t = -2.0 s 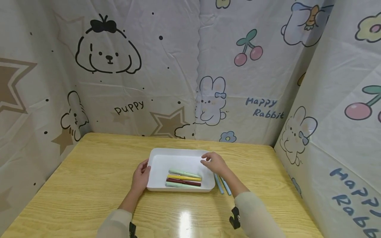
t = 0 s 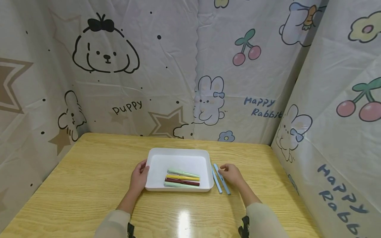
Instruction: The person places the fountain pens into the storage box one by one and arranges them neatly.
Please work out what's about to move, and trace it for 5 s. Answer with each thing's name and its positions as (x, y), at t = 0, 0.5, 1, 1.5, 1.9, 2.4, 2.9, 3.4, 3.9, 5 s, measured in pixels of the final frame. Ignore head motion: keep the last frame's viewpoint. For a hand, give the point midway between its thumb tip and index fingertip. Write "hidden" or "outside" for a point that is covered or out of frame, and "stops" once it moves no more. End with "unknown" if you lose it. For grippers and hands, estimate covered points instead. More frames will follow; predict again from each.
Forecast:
light blue fountain pen: (222, 179) (222, 179) (222, 179) (223, 178) (223, 176) (223, 169) (220, 166) (217, 163) (214, 162) (208, 160)
right hand: (218, 168) (218, 169) (218, 170) (218, 171) (219, 171) (220, 166) (216, 163) (213, 160) (210, 159) (205, 158)

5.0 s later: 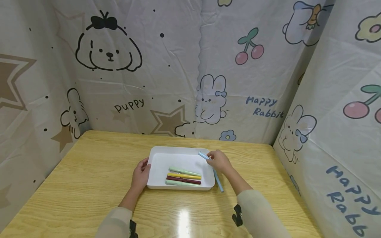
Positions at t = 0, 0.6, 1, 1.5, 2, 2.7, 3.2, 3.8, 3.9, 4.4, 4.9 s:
light blue fountain pen: (210, 159) (204, 158) (200, 159) (194, 159) (191, 160) (188, 163) (187, 163) (185, 165) stops
right hand: (206, 158) (201, 157) (197, 158) (191, 158) (188, 160) (185, 161) (183, 162) (181, 164) stops

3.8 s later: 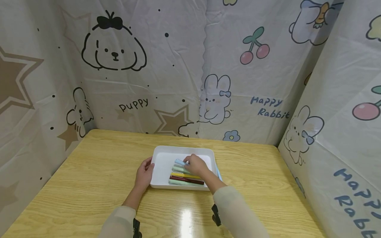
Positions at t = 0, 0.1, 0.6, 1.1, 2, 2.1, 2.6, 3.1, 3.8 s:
right hand: (184, 163) (184, 164) (183, 164) (183, 164) (183, 165) (183, 165) (183, 165) (186, 161) (192, 156)

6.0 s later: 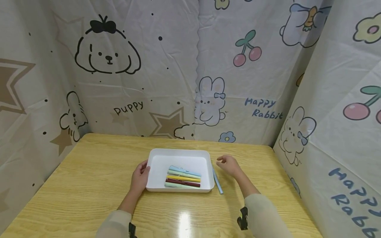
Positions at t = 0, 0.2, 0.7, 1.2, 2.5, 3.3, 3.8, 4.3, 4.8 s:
light blue fountain pen: (217, 180) (217, 180) (217, 180) (217, 180) (223, 177) (225, 169) (224, 166) (221, 163) (216, 161)
right hand: (216, 160) (216, 162) (215, 167) (214, 169) (218, 170) (220, 164) (219, 162) (216, 160) (211, 158)

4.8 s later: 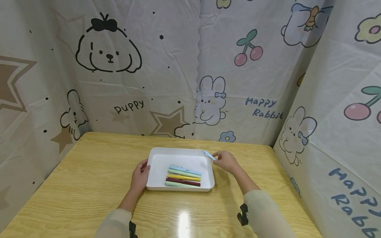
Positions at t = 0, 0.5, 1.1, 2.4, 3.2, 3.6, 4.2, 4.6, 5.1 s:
light blue fountain pen: (217, 161) (210, 159) (204, 159) (194, 161) (188, 163) (187, 164) stops
right hand: (212, 158) (206, 157) (201, 157) (189, 159) (183, 162) stops

